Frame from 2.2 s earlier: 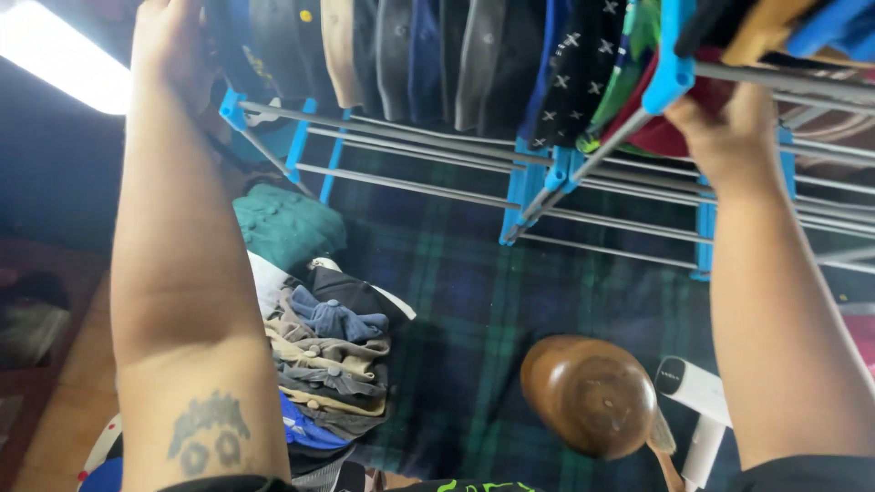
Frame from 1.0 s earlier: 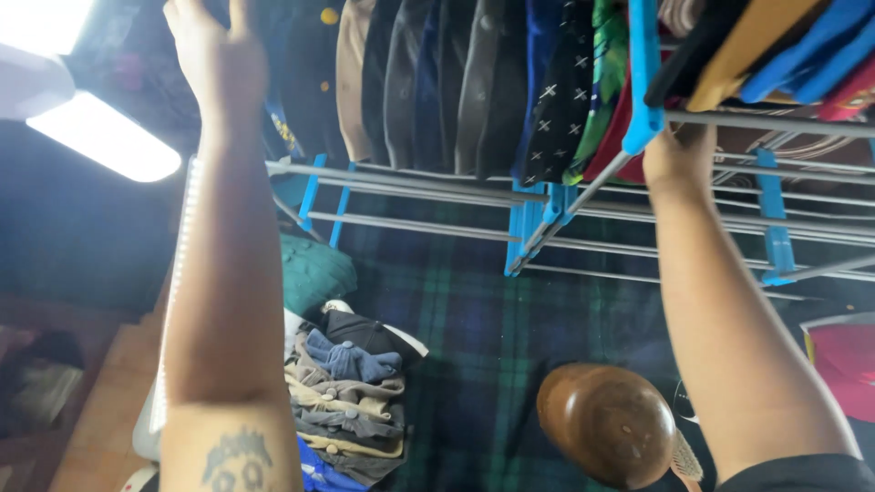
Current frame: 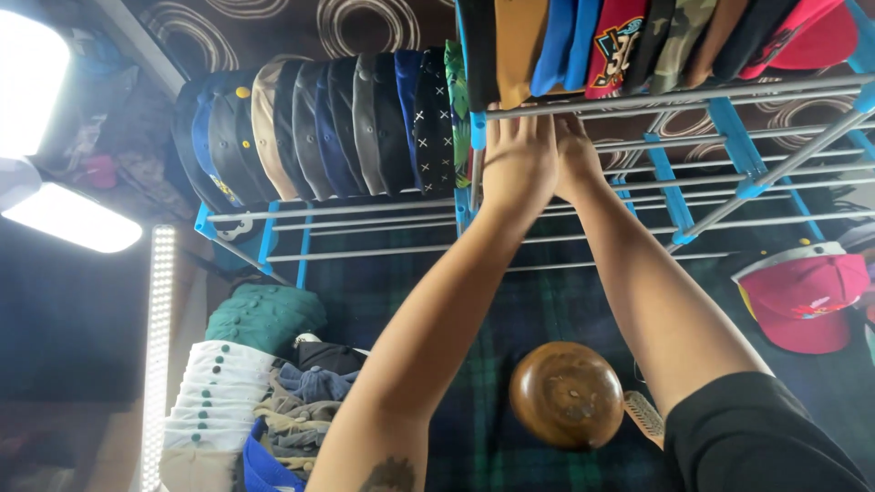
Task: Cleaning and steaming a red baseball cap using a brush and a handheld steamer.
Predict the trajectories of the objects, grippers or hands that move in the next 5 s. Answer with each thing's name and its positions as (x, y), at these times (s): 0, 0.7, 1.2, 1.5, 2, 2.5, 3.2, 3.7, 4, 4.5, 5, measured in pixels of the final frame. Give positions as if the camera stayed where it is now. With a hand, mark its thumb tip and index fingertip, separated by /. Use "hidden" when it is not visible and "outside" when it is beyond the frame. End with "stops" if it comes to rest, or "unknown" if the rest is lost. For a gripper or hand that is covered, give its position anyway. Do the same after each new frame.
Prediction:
red baseball cap with Stitch embroidery: (801, 301) (801, 301) (801, 301) (801, 301) (801, 301) (820, 327) (804, 401) (764, 429) outside outside (687, 445)
left hand: (559, 126)/(547, 105) (551, 139)/(534, 104) (700, 398)/(707, 386) (804, 381)/(793, 363) (779, 335)/(734, 335) (823, 365)/(784, 358) (795, 426)/(776, 412) (702, 472)/(691, 463) outside outside outside
right hand: (534, 148)/(545, 114) (558, 192)/(565, 160) (736, 403)/(731, 389) (788, 401)/(796, 386) (823, 433)/(821, 406) outside/(850, 387) (867, 424)/(844, 399) outside outside outside outside

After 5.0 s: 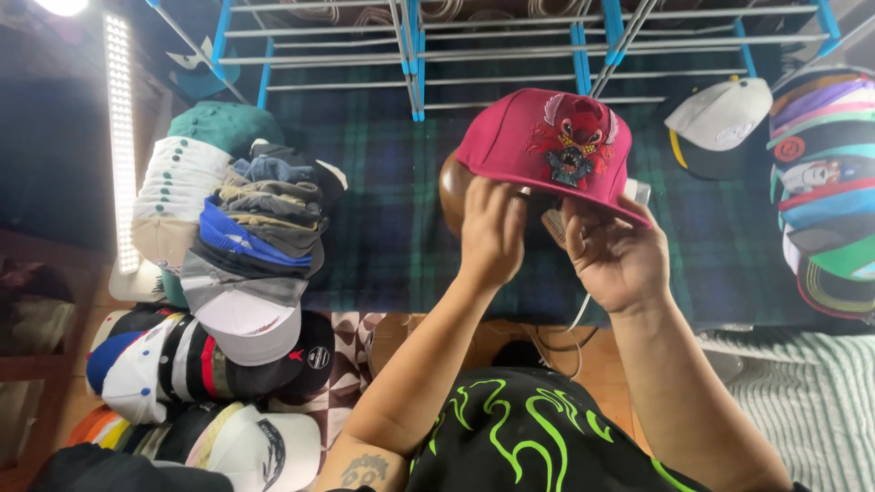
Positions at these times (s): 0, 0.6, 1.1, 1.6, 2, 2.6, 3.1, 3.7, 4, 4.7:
red baseball cap with Stitch embroidery: (550, 152) (586, 125) (617, 96) (636, 82) (671, 94) (629, 114) (568, 151) (497, 178) (494, 174) (526, 171)
left hand: (519, 199)/(525, 183) (615, 129)/(623, 108) (632, 136)/(639, 108) (547, 116)/(578, 115) (548, 139)/(563, 150) (520, 158)/(527, 167) (483, 178)/(483, 184) (426, 196)/(422, 205) (415, 192)/(417, 200) (429, 144)/(445, 137)
right hand: (626, 199)/(601, 198) (657, 160)/(653, 169) (688, 132)/(675, 137) (720, 80)/(713, 85) (773, 129)/(740, 77) (716, 134)/(689, 99) (575, 219)/(598, 131) (526, 261)/(538, 174) (593, 212)/(535, 173) (642, 174)/(596, 155)

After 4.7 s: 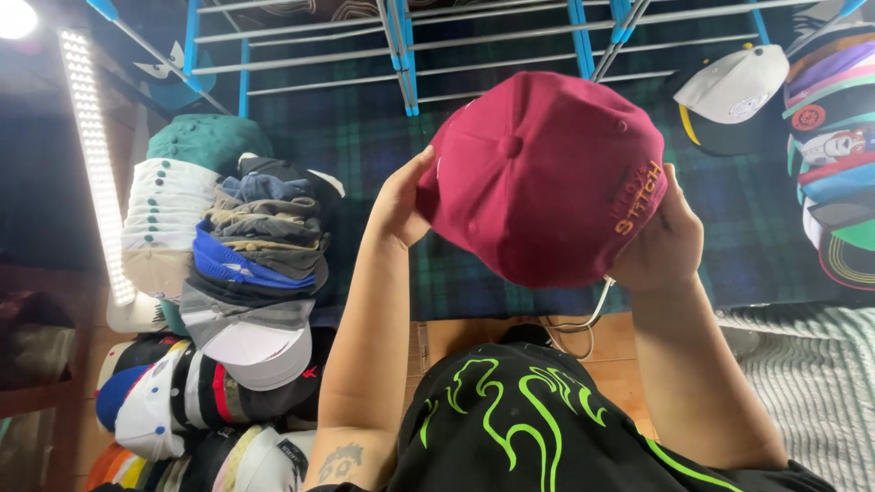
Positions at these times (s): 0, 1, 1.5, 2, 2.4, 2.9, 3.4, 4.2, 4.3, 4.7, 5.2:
red baseball cap with Stitch embroidery: (541, 178) (489, 131) (490, 163) (499, 188) (497, 195) (497, 197) (500, 189) (500, 183) (499, 186) (493, 193) (492, 198)
left hand: (433, 153)/(448, 143) (462, 158)/(458, 165) (453, 205)/(441, 190) (460, 232)/(451, 212) (470, 247)/(452, 225) (448, 207)/(429, 190) (469, 172)/(450, 159) (498, 155)/(489, 133) (493, 151)/(486, 133) (468, 136)/(473, 131) (464, 165)/(450, 160)
right hand: (672, 175)/(620, 158) (546, 159)/(541, 148) (539, 193)/(542, 164) (543, 231)/(548, 199) (538, 239)/(546, 205) (554, 191)/(568, 166) (535, 169)/(537, 145) (507, 167)/(513, 139) (508, 167)/(513, 139) (514, 147)/(515, 137) (518, 158)/(531, 153)

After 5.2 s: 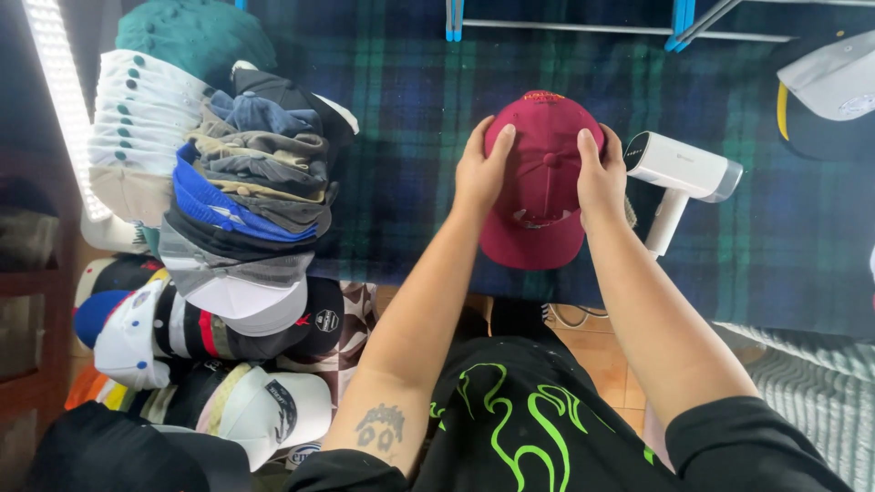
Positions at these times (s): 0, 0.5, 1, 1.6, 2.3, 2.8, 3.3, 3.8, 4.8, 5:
wooden cleaning brush: (630, 215) (630, 215) (630, 215) (630, 215) (600, 225) (638, 161) (600, 150) (647, 98) (598, 112) (598, 110)
left hand: (513, 131)/(494, 117) (513, 137)/(489, 127) (492, 165)/(476, 150) (493, 227)/(475, 199) (493, 240)/(469, 213) (570, 168)/(569, 132) (523, 134)/(507, 109) (510, 138)/(505, 113) stops
right hand: (582, 134)/(597, 127) (603, 161)/(605, 157) (598, 185)/(604, 178) (569, 235)/(590, 212) (606, 240)/(622, 215) (630, 197)/(652, 158) (622, 169)/(611, 153) (659, 129)/(654, 109) (624, 117)/(608, 104) (620, 130)/(606, 109)

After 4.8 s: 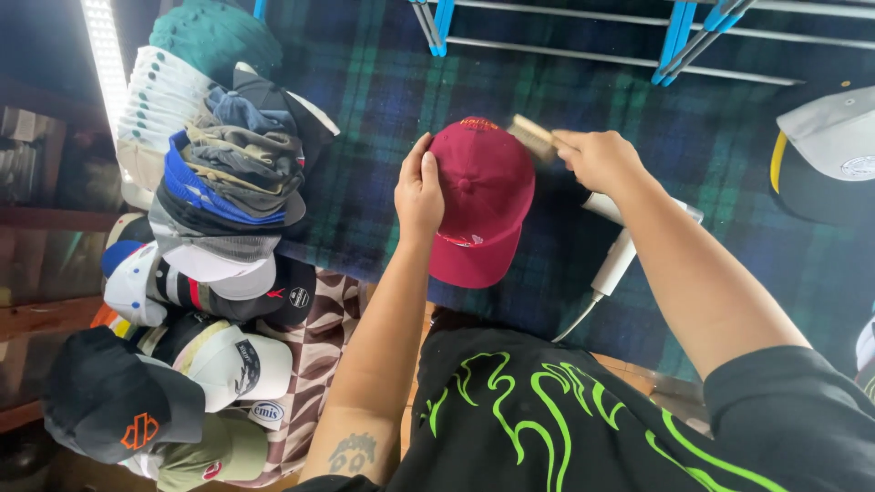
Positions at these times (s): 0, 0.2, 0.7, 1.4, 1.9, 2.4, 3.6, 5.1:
red baseball cap with Stitch embroidery: (479, 200) (478, 198) (478, 195) (476, 197) (476, 196) (471, 205) (463, 203) (450, 209)
wooden cleaning brush: (539, 139) (536, 138) (556, 193) (547, 198) (550, 197) (477, 187) (476, 267) (420, 238)
left hand: (427, 153)/(427, 132) (426, 153)/(427, 132) (430, 153)/(430, 132) (429, 154)/(430, 134) (429, 157)/(426, 135) (428, 163)/(426, 133) (461, 210)/(477, 174) (399, 167)/(446, 170)
right hand: (565, 148)/(554, 133) (559, 160)/(549, 138) (554, 235)/(566, 208) (547, 235)/(565, 203) (548, 231)/(562, 209) (507, 223)/(506, 201) (463, 284)/(477, 267) (447, 279)/(430, 252)

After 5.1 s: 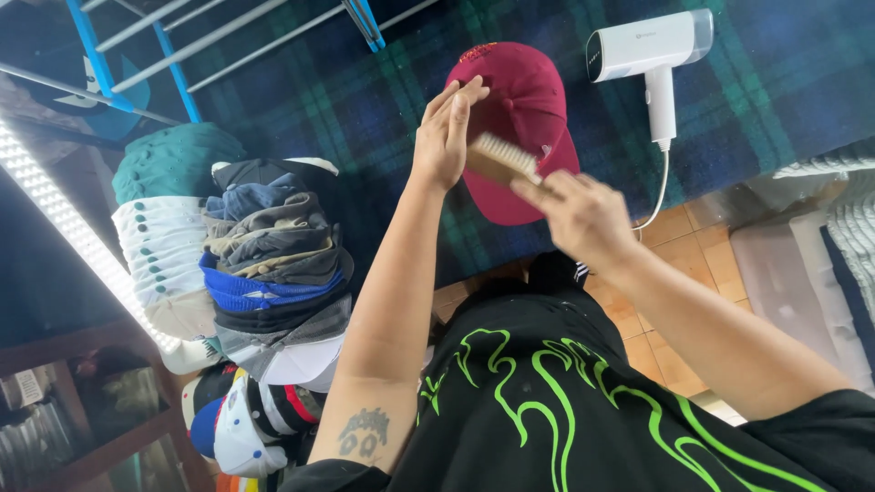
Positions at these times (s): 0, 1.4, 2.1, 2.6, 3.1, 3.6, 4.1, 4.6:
wooden cleaning brush: (509, 164) (498, 212) (509, 214) (573, 177) (593, 145) (581, 121) (621, 205) (588, 105)
left hand: (459, 97)/(488, 90) (494, 111)/(491, 86) stops
right hand: (549, 195)/(519, 179) (531, 225)/(497, 212) (548, 228)/(523, 217) (600, 212)/(591, 203) (599, 193)/(602, 163) (582, 168)/(589, 132) (624, 248)/(629, 213) (591, 148)/(602, 114)

